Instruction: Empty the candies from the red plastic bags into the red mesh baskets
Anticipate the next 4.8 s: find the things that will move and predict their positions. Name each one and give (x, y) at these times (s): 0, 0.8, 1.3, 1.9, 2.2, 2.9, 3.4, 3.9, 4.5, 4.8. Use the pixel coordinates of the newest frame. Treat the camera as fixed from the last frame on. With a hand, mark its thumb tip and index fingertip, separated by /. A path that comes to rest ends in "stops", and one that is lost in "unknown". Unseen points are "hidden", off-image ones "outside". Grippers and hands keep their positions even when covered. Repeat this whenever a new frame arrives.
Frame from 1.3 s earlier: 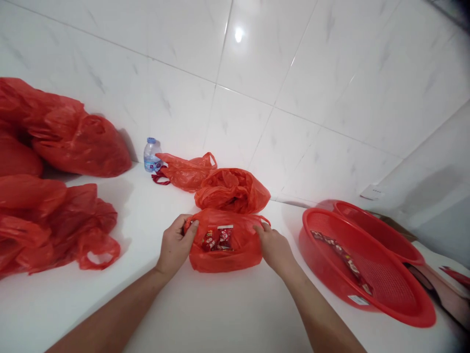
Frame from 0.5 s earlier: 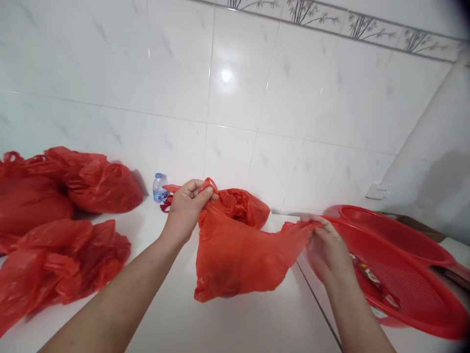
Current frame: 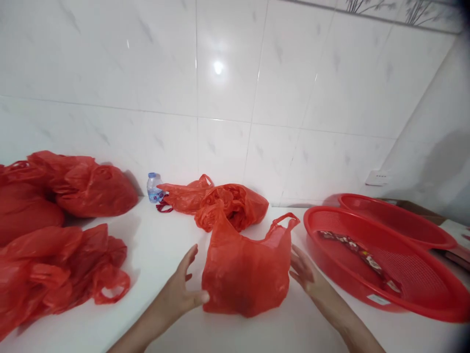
red plastic bag: (246, 273) (236, 254) (234, 259) (240, 261) (240, 264) (248, 263) (247, 262) (247, 268) (258, 266) (258, 269)
left hand: (206, 291)/(196, 247) (216, 237)/(218, 236) (217, 232)/(220, 231) (218, 236)/(217, 241) (226, 235)/(224, 238) (229, 238)/(232, 241) (224, 235)/(225, 240) (238, 247)/(237, 252) (265, 301)/(273, 305) (281, 315)/(284, 294)
right hand: (307, 280)/(292, 245) (250, 232)/(246, 224) (247, 232)/(243, 231) (249, 228)/(242, 231) (237, 236)/(233, 224) (244, 231)/(238, 233) (253, 226)/(235, 237) (242, 242)/(237, 241) (248, 239)/(244, 235) (251, 237)/(248, 231)

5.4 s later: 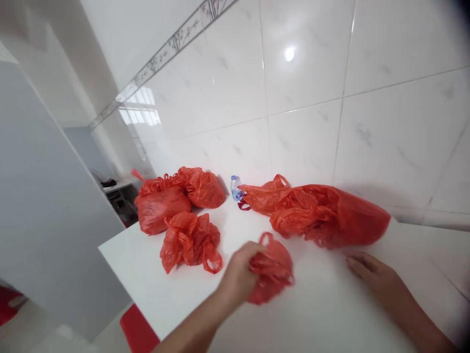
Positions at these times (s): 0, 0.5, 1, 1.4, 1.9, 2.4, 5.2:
red plastic bag: (228, 259) (176, 238) (181, 234) (198, 230) stops
red plastic bag: hidden hidden hidden hidden (299, 210) (290, 222) (304, 267)
right hand: (349, 260)/(345, 257) (345, 263)/(341, 259) (346, 261)/(339, 257) (348, 261)/(338, 255) (350, 259)/(341, 256) (336, 256)/(332, 265) (324, 292)/(325, 285)

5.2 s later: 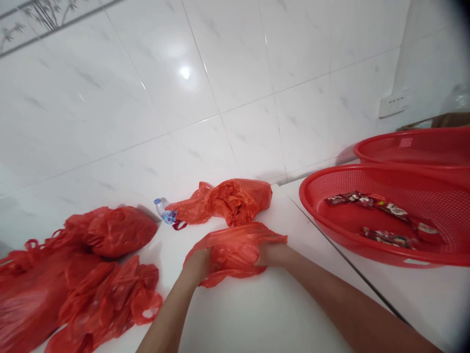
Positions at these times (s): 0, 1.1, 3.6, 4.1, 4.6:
red plastic bag: (235, 252) (251, 251) hidden hidden hidden
handful of red wrapped candies: (389, 238) (389, 238) hidden (388, 258) (397, 245)
left hand: (219, 261)/(220, 253) (244, 270)/(251, 256) unknown
right hand: (251, 262)/(250, 256) (257, 238)/(256, 224) unknown

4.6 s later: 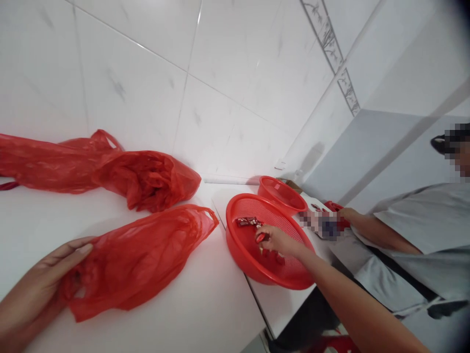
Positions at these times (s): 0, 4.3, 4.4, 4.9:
red plastic bag: hidden (147, 255) (144, 257) (135, 264)
handful of red wrapped candies: (264, 243) (157, 252) stops

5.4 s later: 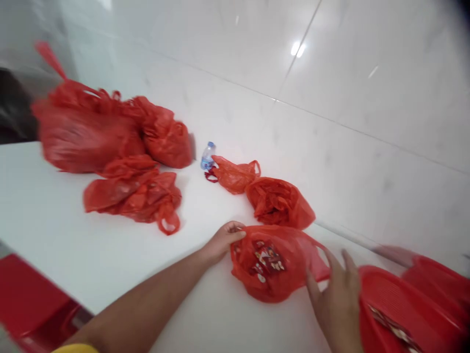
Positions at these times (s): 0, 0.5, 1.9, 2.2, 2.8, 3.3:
red plastic bag: (273, 261) (277, 261) (294, 270) (297, 263) (290, 265) (288, 263)
left hand: (248, 233)/(243, 228) (239, 255)/(239, 226) (295, 237)/(303, 225) (289, 221)/(290, 225) (289, 228)/(286, 229) (275, 259)/(271, 264)

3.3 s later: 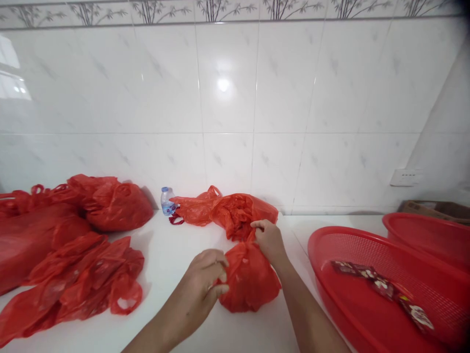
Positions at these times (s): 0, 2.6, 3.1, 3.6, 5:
red plastic bag: (250, 277) (219, 277) (161, 272) (99, 266) (87, 262)
left hand: (227, 282)/(223, 289) (219, 267)/(220, 266) unknown
right hand: (258, 230)/(249, 226) (244, 279)/(246, 256) (248, 279)/(242, 262) (247, 280)/(240, 270) (239, 258)/(233, 238)

